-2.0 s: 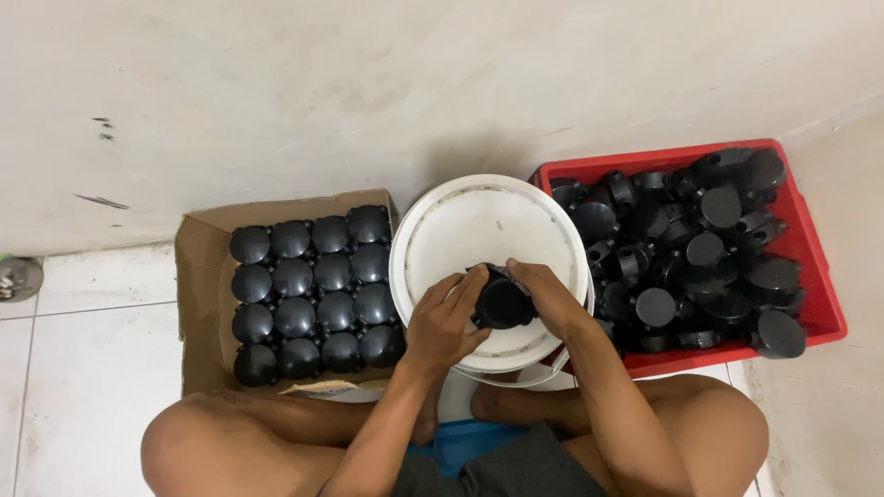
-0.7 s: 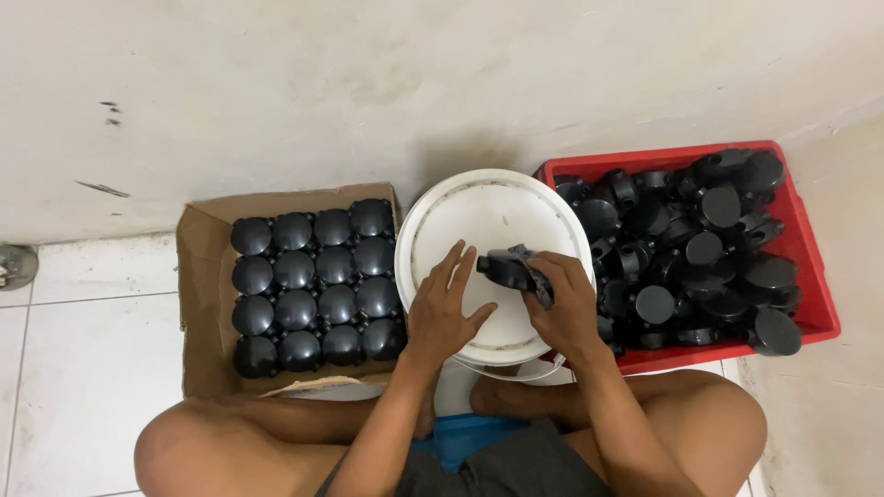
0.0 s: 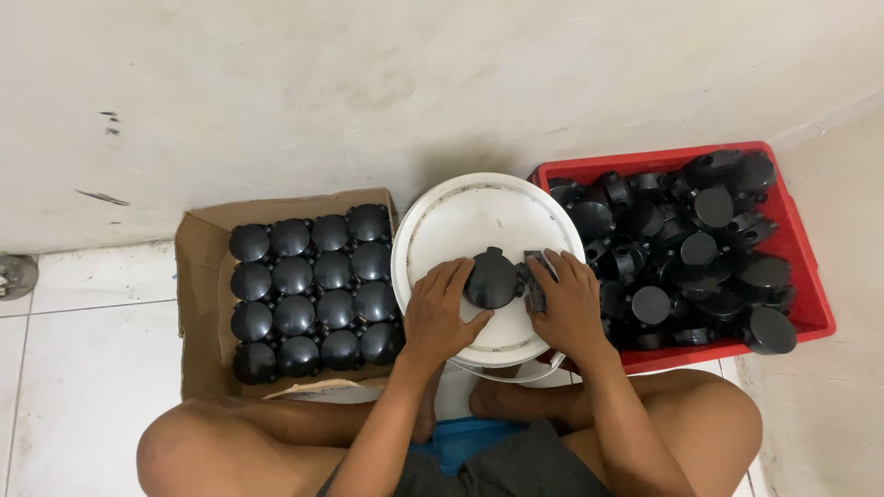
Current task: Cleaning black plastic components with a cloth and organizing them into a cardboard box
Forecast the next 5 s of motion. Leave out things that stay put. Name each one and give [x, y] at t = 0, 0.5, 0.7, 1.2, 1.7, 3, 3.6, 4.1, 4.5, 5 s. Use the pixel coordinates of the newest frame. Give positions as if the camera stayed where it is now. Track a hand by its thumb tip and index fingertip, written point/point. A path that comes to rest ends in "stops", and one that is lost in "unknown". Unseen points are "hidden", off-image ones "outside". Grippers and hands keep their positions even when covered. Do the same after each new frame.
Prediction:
round black plastic component: [492, 280] [482, 277] [476, 282] [476, 279] [397, 238] [327, 243] [330, 236] [326, 232] stops
left hand: [490, 311]/[474, 261] [481, 309]/[470, 257] [482, 313]/[472, 255] [480, 310]/[450, 252] [394, 267]/[351, 221] [322, 259]/[297, 245] [327, 254]/[302, 235] [328, 261]/[305, 240] [333, 251]/[311, 228] [385, 250]/[371, 226]
right hand: [531, 299]/[529, 261] [508, 308]/[506, 292] [502, 316]/[498, 300] [500, 294]/[504, 272] [414, 253]/[417, 226] [325, 259]/[334, 249] [318, 252]/[328, 239] [332, 245]/[341, 230] [332, 227]/[337, 209] [391, 236]/[392, 214]

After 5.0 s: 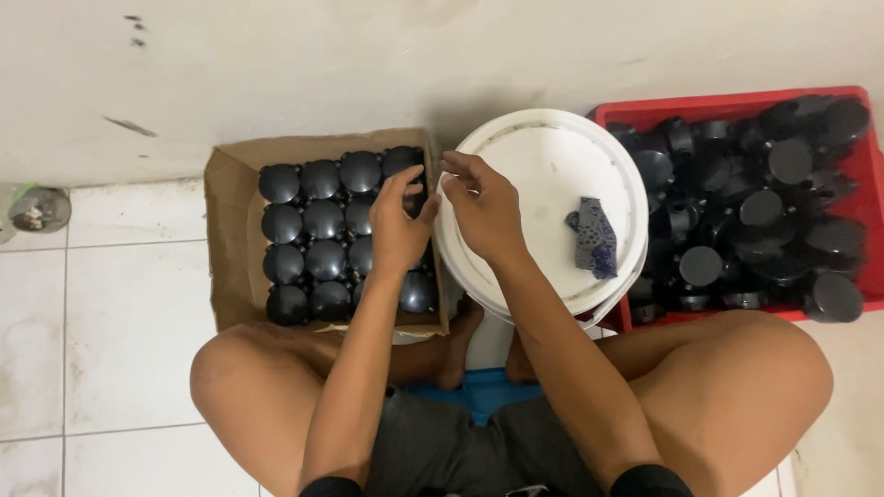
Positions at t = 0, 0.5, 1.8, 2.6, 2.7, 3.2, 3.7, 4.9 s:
blue patterned cloth: [594, 236] [594, 236] [594, 236] [594, 236] [594, 236] [594, 242] [598, 243] [548, 241]
round black plastic component: hidden hidden [696, 212] [695, 183] [658, 195] [573, 219] [549, 229] [548, 234]
left hand: [436, 195]/[421, 167] [654, 182]/[668, 151] [665, 235]/[680, 198] [698, 206]/[719, 130] [672, 231]/[688, 144] [579, 250]/[569, 172] [553, 268]/[541, 183] [529, 257]/[536, 187]
right hand: [447, 179]/[448, 154] [671, 157]/[670, 137] [693, 230]/[692, 231] [725, 191]/[708, 195] [687, 196]/[666, 200] [618, 244]/[619, 234] [635, 231]/[627, 226] [558, 283]/[557, 239]

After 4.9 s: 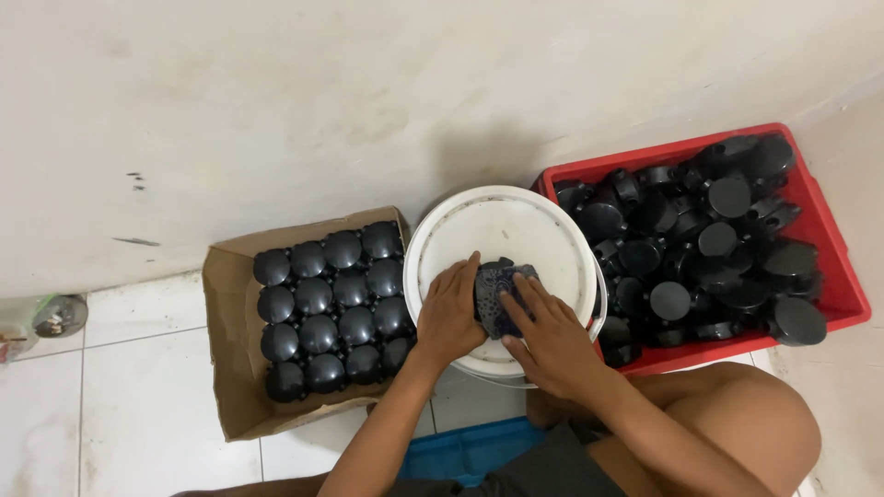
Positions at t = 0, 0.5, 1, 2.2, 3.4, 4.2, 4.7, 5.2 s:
blue patterned cloth: [500, 295] [500, 281] [503, 274] [496, 264] [498, 278] [496, 264] [496, 269] [498, 277]
left hand: [482, 314]/[478, 251] [488, 322]/[476, 254] [489, 319]/[478, 248] [483, 311]/[468, 242] [491, 310]/[471, 241] [484, 307]/[465, 240] stops
right hand: [507, 336]/[502, 295] [480, 332]/[476, 285] [474, 324]/[479, 275] [469, 309]/[474, 265] [494, 322]/[490, 276] [479, 302]/[476, 258] [484, 314]/[488, 267] [485, 341]/[483, 290]

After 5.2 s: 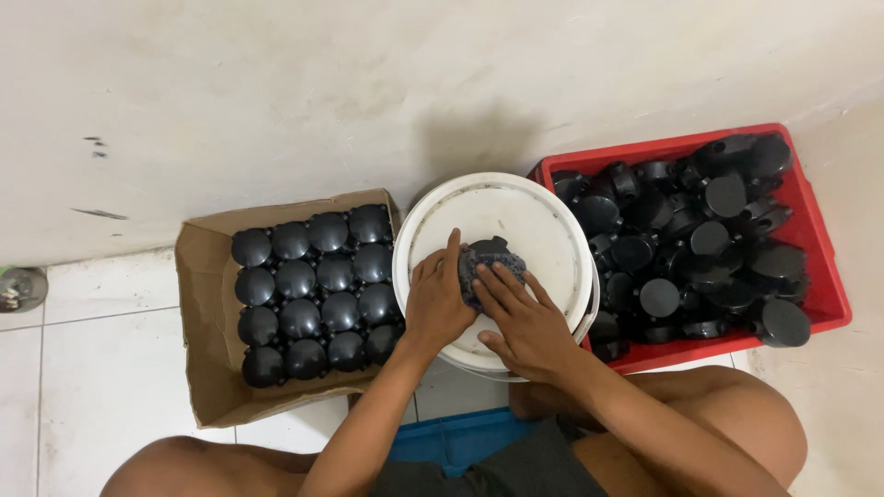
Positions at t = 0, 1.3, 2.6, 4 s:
blue patterned cloth: [489, 269] [488, 258] [490, 253] [482, 249]
right hand: [474, 337]/[474, 283] [487, 285]/[488, 247] [485, 278]/[504, 237] [478, 276]/[481, 234]

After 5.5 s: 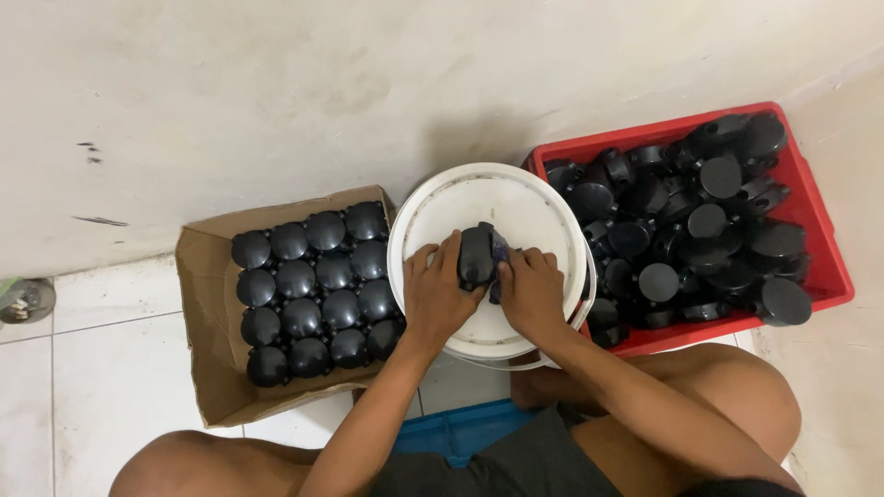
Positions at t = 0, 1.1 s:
blue patterned cloth: [499, 262] [522, 259]
right hand: [505, 264]/[510, 258] [526, 255]/[517, 253]

